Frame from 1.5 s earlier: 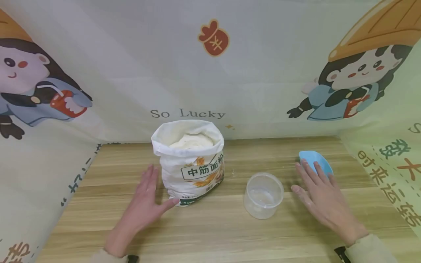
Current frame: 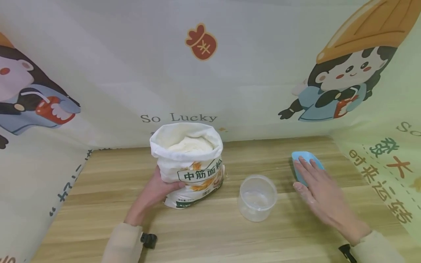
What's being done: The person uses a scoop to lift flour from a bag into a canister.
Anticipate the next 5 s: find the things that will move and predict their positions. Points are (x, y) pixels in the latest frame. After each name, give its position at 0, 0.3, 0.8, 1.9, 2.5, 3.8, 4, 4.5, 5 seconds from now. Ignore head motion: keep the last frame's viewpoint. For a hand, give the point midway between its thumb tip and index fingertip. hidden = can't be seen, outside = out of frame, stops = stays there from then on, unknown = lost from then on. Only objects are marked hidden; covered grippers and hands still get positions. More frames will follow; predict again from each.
light blue plastic scoop: (308, 167) (308, 167) (308, 167) (306, 172) (303, 166) (242, 136) (233, 132) (220, 135) (216, 143)
right hand: (284, 168) (298, 170) (309, 177) (306, 184) (307, 178) (263, 135) (254, 127) (234, 123) (232, 131)

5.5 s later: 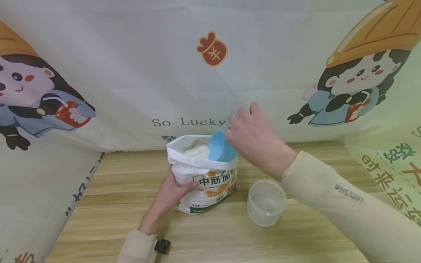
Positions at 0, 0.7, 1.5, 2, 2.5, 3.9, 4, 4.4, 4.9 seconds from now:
light blue plastic scoop: (222, 147) (218, 148) (214, 149) (213, 147) (213, 146) (212, 144) (212, 144) (214, 140) (224, 136)
right hand: (232, 137) (223, 143) (218, 146) (221, 144) (224, 143) (229, 146) (229, 146) (232, 140) (243, 137)

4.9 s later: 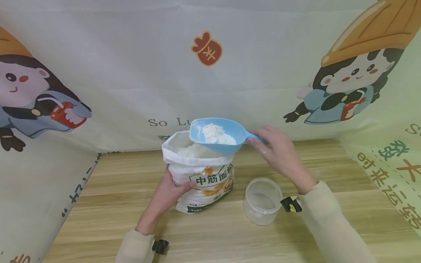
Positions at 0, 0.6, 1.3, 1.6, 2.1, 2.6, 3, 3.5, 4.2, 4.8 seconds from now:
light blue plastic scoop: (221, 135) (245, 136) (268, 145) (277, 155) (289, 168) (294, 179) (296, 183) (294, 184) (292, 185) (289, 185)
right hand: (240, 137) (261, 140) (284, 147) (291, 155) (302, 166) (307, 176) (308, 178) (307, 177) (303, 175) (296, 174)

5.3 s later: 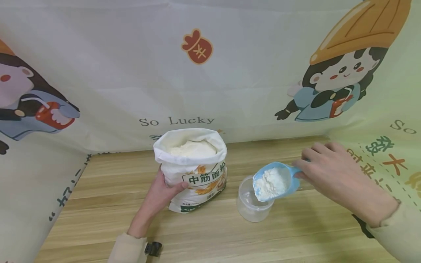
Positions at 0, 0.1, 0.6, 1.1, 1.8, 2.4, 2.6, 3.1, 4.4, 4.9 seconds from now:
light blue plastic scoop: (279, 181) (279, 181) (276, 181) (273, 180) (273, 181) (275, 180) (275, 176) (275, 159) (226, 134) (212, 136)
right hand: (286, 171) (284, 170) (279, 169) (277, 169) (281, 170) (290, 172) (292, 171) (291, 161) (243, 132) (225, 131)

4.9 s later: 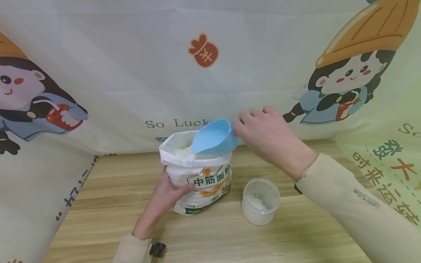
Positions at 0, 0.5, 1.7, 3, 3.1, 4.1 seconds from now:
light blue plastic scoop: (217, 138) (219, 145) (215, 152) (209, 152) stops
right hand: (230, 134) (234, 138) (226, 145) (213, 151) (213, 151) (217, 148)

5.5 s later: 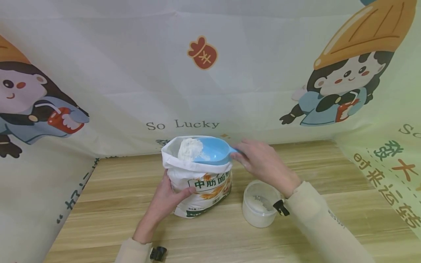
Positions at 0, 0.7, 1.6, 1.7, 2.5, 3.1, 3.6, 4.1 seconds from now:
light blue plastic scoop: (209, 150) (210, 146) (226, 144) (229, 144) (249, 150) (266, 162) (274, 170) (284, 177)
right hand: (224, 153) (225, 148) (241, 148) (244, 148) (262, 155) (279, 166) (286, 173) (295, 178)

